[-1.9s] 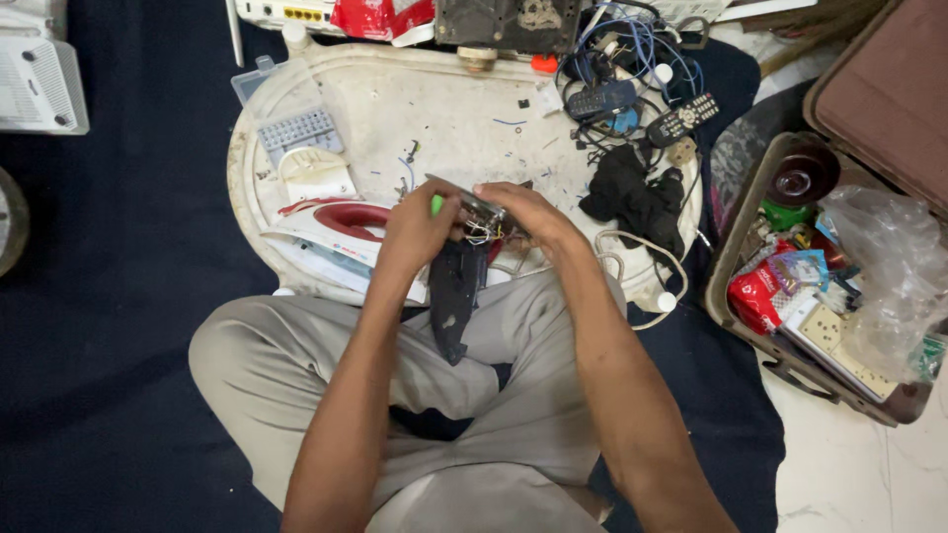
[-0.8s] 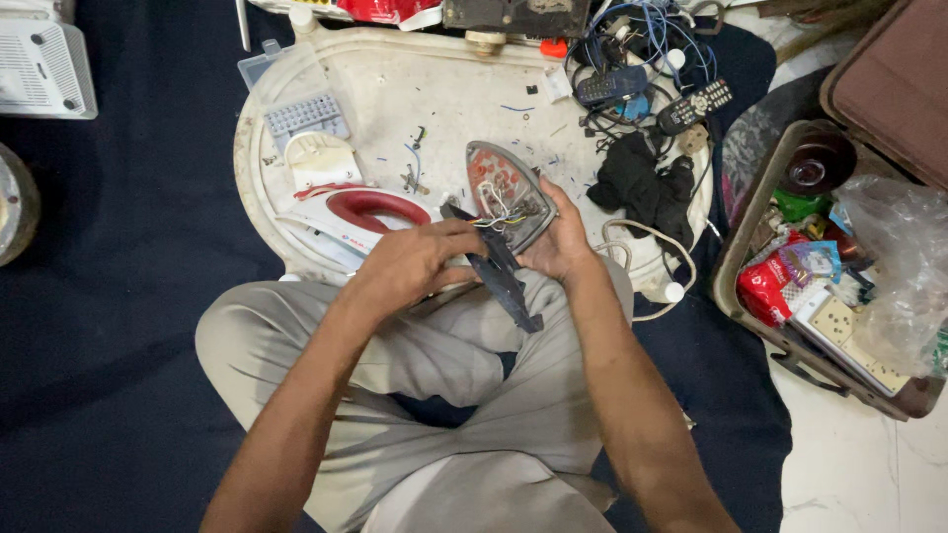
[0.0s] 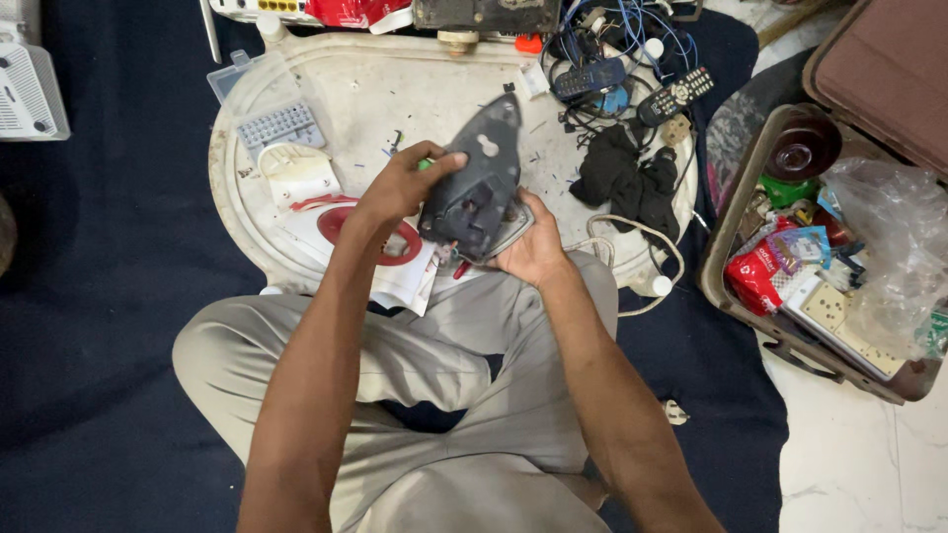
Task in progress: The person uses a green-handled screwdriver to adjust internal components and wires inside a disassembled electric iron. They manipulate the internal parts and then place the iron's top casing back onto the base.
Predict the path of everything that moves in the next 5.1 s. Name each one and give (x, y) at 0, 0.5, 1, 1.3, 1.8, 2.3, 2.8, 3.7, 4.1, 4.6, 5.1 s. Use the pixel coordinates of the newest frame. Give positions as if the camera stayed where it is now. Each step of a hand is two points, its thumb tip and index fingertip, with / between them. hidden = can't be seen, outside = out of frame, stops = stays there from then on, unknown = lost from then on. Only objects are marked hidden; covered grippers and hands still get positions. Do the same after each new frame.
dark grey iron cover plate: (477, 178) (462, 183) (473, 187) (482, 188) (487, 185) (483, 189) (481, 181) (471, 184) (474, 190) (480, 203) (481, 204)
metal iron soleplate with wiring: (511, 225) (510, 209) (511, 204) (520, 195) (521, 192) hidden hidden hidden hidden hidden hidden
green-handled screwdriver: (424, 164) hidden hidden hidden hidden hidden (423, 194) (420, 200) (422, 200) (426, 203) (440, 168)
left hand: (459, 159)/(451, 173) (433, 162)/(431, 187) (433, 172)/(431, 192) (447, 171)/(446, 193) (455, 174)/(457, 195) (454, 177)/(439, 185) (459, 188)/(445, 183) (454, 190)/(448, 176) (459, 196)/(453, 180) (460, 189)/(454, 179) (475, 158)/(475, 145)
right hand: (522, 188)/(477, 193) (522, 187)/(481, 189) (526, 188)/(482, 189) (539, 191)/(491, 189) (534, 193)/(495, 193) (522, 199)/(492, 201) (504, 200)/(492, 194) (494, 211)/(486, 190) (499, 186)/(494, 168) (495, 180)/(500, 165) (492, 187)/(497, 161)

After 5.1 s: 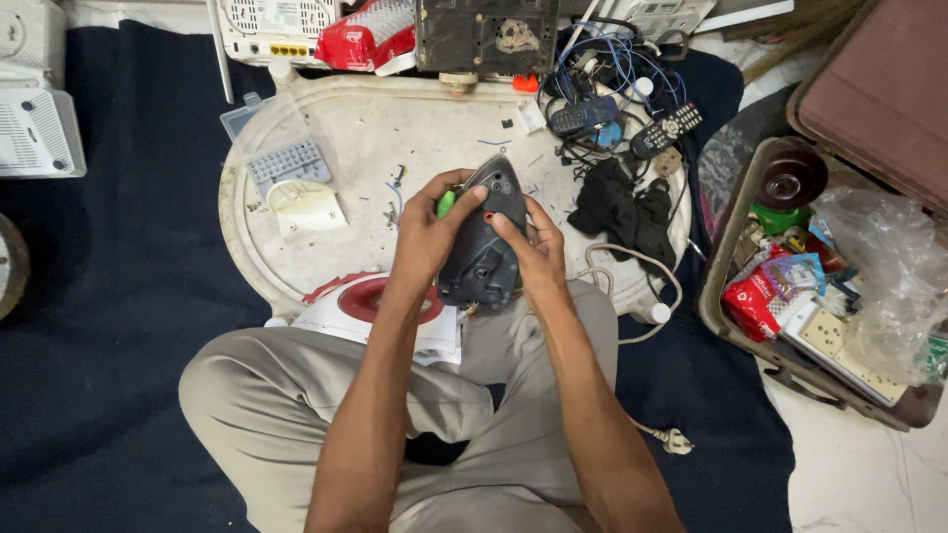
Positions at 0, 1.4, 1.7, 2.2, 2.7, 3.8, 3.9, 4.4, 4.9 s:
dark grey iron cover plate: (486, 237) (492, 245) (499, 243) (509, 245) stops
green-handled screwdriver: (446, 203) (451, 217) (455, 215) (423, 254) (431, 251) (413, 199) (406, 207) stops
left hand: (480, 194)/(480, 181) (489, 199)/(481, 183) (493, 202)/(486, 181) (417, 226)/(423, 227) (448, 255)/(415, 245) (403, 218)/(401, 212) (415, 241)/(409, 233) (417, 314)/(387, 248) (402, 328)/(414, 289)
right hand: (496, 220)/(500, 195) (501, 210)/(504, 195) (511, 207)/(510, 197) (538, 203)/(533, 197) (533, 197)/(527, 198) (541, 197)/(529, 194) (539, 198)/(528, 196) (543, 197)/(530, 195) (547, 197)/(530, 198)

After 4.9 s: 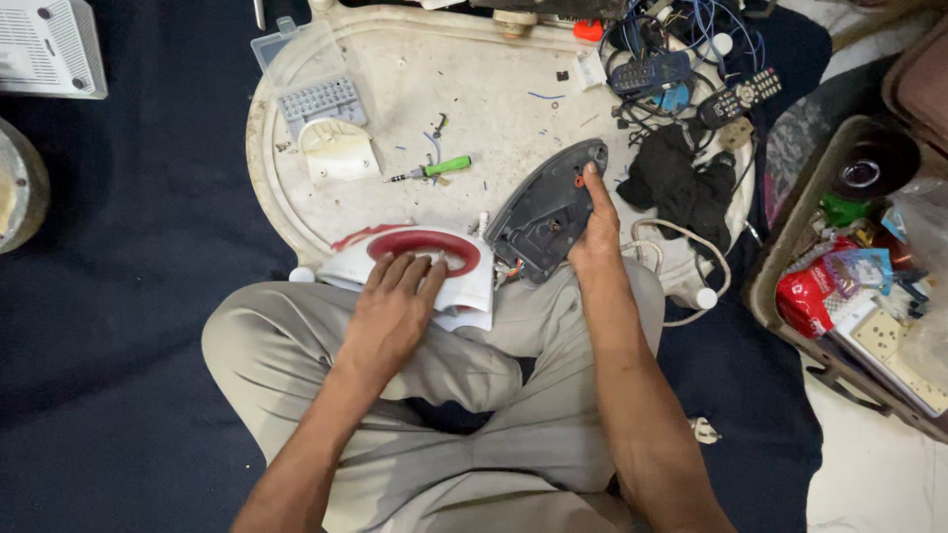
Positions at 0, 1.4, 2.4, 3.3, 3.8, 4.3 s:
dark grey iron cover plate: (545, 213) (557, 198) (560, 193) (563, 208) (557, 210) (557, 196)
white and red iron casing: (412, 271) (445, 146) (462, 121) (483, 84) stops
green-handled screwdriver: (434, 169) hidden hidden (412, 134) (383, 138) (403, 149)
left hand: (424, 298)/(439, 258) (386, 238)/(376, 234) (449, 171)/(447, 156) (414, 162)/(405, 152) (421, 171)/(415, 167) (407, 169)/(407, 162)
right hand: (591, 168)/(571, 167) (606, 166)/(592, 163) (610, 165)/(590, 159) (604, 163)/(599, 163) (596, 164)/(592, 165) (602, 161)/(603, 150)

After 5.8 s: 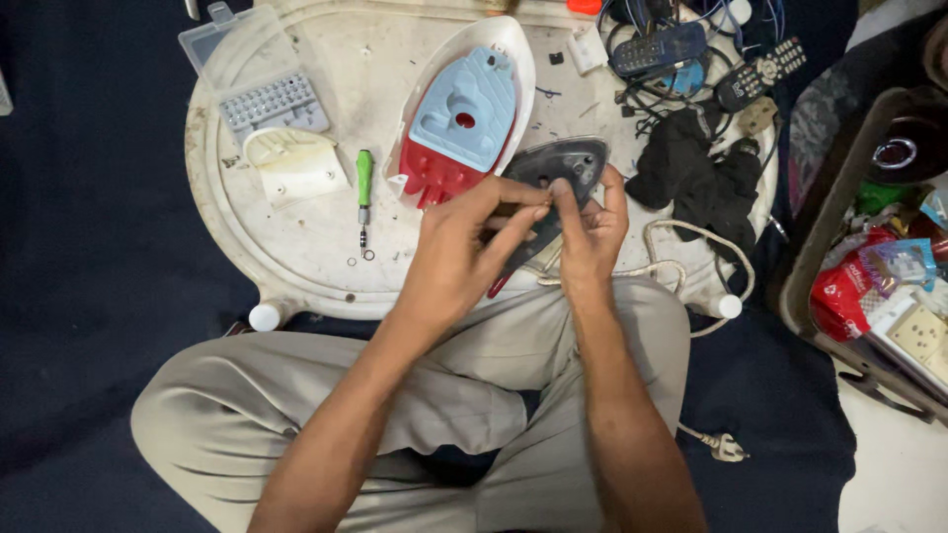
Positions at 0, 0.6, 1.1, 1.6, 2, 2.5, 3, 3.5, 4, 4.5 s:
dark grey iron cover plate: (551, 200) (553, 200) (550, 193) (539, 198) (537, 196) (532, 192) (538, 188) (536, 187) (543, 186) (538, 195)
small metal screw: (545, 203) (577, 176) (567, 170) (558, 164) (556, 160) (552, 155) (543, 154) (534, 153) (525, 151) (541, 152)
left hand: (535, 214)/(537, 196) (565, 187)/(564, 169) (558, 180)/(558, 161) (550, 172)/(541, 161) (547, 169)/(539, 152) (544, 166)/(535, 152) (543, 177)/(540, 154) (544, 176)/(540, 156) (531, 164)/(509, 150) (535, 163)/(523, 149)
right hand: (559, 187)/(583, 164) (554, 198)/(589, 157) (541, 199)/(577, 153) (533, 200)/(565, 153) (531, 198)/(563, 151) (529, 202)/(562, 153) (529, 199)/(561, 149) (530, 198)/(558, 152) (549, 178)/(564, 145) (549, 173)/(563, 147)

